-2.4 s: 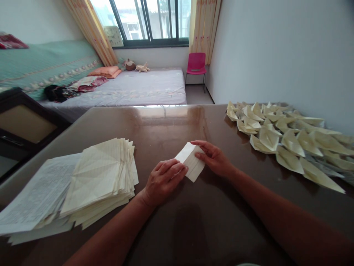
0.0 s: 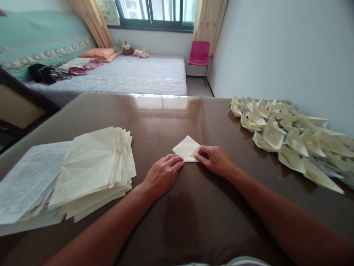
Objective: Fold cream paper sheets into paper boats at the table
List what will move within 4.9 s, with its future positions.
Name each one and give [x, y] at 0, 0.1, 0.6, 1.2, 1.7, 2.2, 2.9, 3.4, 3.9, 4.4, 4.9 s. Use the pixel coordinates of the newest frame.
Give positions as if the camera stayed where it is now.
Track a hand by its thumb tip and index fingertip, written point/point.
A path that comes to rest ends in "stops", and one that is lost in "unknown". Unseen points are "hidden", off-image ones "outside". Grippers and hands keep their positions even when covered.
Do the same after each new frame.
left hand: [181, 168]/[186, 165] [181, 168]/[187, 164] [182, 170]/[189, 163] [184, 169]/[189, 164] [190, 171]/[194, 160] [190, 171]/[195, 161] [172, 160]/[180, 149] [181, 167]/[187, 151] [174, 166]/[180, 160] [186, 171]/[190, 167] [187, 165]/[187, 166]
right hand: [196, 156]/[201, 159] [196, 156]/[201, 159] [196, 155]/[200, 158] [195, 156]/[201, 157] [196, 155]/[198, 152] [205, 170]/[199, 166] [199, 160]/[194, 156] [198, 155]/[192, 152] [198, 156]/[191, 152] [197, 157]/[192, 156] [197, 161]/[193, 162]

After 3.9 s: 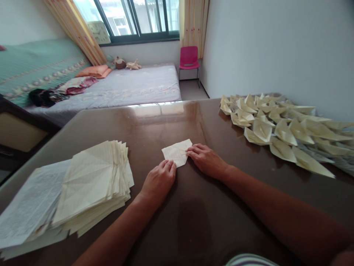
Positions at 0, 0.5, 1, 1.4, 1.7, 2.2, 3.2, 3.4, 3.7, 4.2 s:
left hand: [170, 171]/[176, 165] [181, 175]/[186, 170] [181, 169]/[182, 169] [179, 164]/[178, 160] [176, 165]/[175, 160] [176, 164]/[177, 163] [193, 190]/[191, 163] stops
right hand: [192, 158]/[186, 156] [191, 159]/[187, 159] [192, 164]/[188, 165] [187, 165]/[190, 165] [187, 164]/[191, 165] [187, 163]/[191, 164] [191, 161]/[190, 161] [195, 157]/[190, 161] [196, 158]/[187, 161] [188, 168]/[187, 161]

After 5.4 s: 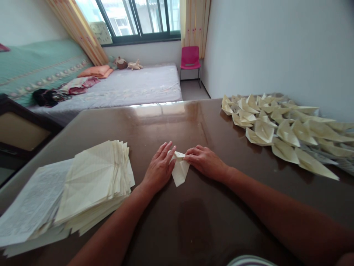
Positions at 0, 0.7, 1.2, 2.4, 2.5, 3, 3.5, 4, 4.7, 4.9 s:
left hand: [175, 160]/[177, 148] [183, 184]/[184, 168] [179, 179]/[182, 169] [180, 183]/[181, 171] [180, 183]/[182, 170] [176, 180]/[181, 174] [179, 179]/[184, 170] [179, 173]/[182, 170] [176, 164]/[176, 164] [175, 163]/[176, 160]
right hand: [189, 162]/[184, 161] [190, 171]/[188, 166] [192, 182]/[184, 166] [192, 178]/[185, 164] [192, 177]/[184, 164] [191, 178]/[185, 165] [187, 181]/[185, 164] [188, 170]/[186, 169] [192, 162]/[194, 162] [192, 161]/[195, 161]

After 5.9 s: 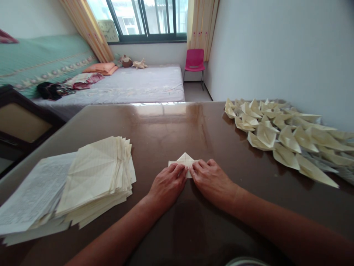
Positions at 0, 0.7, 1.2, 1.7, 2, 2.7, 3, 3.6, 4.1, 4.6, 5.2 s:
folded cream paper sheet: [186, 166] [187, 167] [187, 166] [187, 167] [186, 166] [187, 167] [185, 172] [184, 173] [185, 173] [184, 173] [184, 169]
left hand: [186, 178]/[189, 171] [182, 177]/[184, 171] [181, 175]/[183, 170] [180, 174]/[181, 170] [180, 173]/[180, 173] [180, 174]/[179, 174] [182, 169]/[186, 158] [183, 168]/[184, 166] [182, 168]/[186, 164] [182, 167]/[184, 168] [179, 165]/[183, 154]
right hand: [196, 176]/[193, 174] [200, 176]/[198, 176] [203, 167]/[201, 168] [196, 166]/[199, 165] [195, 162]/[197, 162] [195, 166]/[197, 163] [190, 168]/[191, 167] [190, 166]/[188, 167] [188, 166]/[186, 168] [186, 170]/[190, 171] [190, 164]/[190, 167]

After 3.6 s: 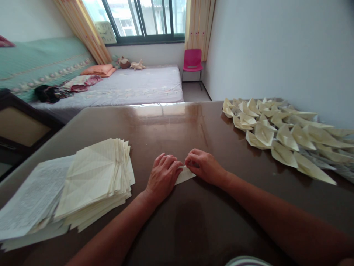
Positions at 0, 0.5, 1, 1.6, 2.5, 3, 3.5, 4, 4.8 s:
folded cream paper sheet: [183, 174] [184, 174] [183, 174] [183, 169] [187, 169] [187, 168] [183, 164] stops
left hand: [182, 169]/[183, 166] [181, 169]/[185, 164] [181, 168]/[183, 168] [178, 166]/[181, 155] [174, 163]/[174, 163] [176, 166]/[177, 165] [172, 162]/[171, 166] [171, 160]/[170, 163] [172, 163]/[171, 166]
right hand: [189, 167]/[187, 167] [187, 167]/[185, 169] [185, 170]/[189, 171] [189, 165]/[189, 167] [189, 161]/[195, 167] [189, 160]/[197, 165] [190, 161]/[192, 156] [192, 158]/[191, 160] [192, 160]/[193, 162]

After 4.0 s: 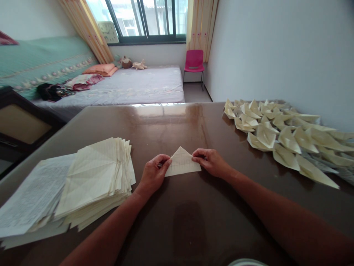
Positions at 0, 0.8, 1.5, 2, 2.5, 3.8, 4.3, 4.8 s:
folded cream paper sheet: [182, 163] [183, 165] [187, 158] [184, 165] [185, 164] [184, 161] stops
left hand: [172, 160]/[171, 163] [174, 163]/[172, 166] [178, 168]/[173, 155] [167, 170]/[175, 170] [172, 170]/[175, 171] [174, 165]/[176, 161] [173, 165]/[179, 162] [187, 179]/[193, 168]
right hand: [193, 159]/[192, 161] [193, 160]/[194, 163] [194, 160]/[190, 158] [194, 172]/[194, 152] [199, 166]/[194, 160] [193, 159]/[194, 160] stops

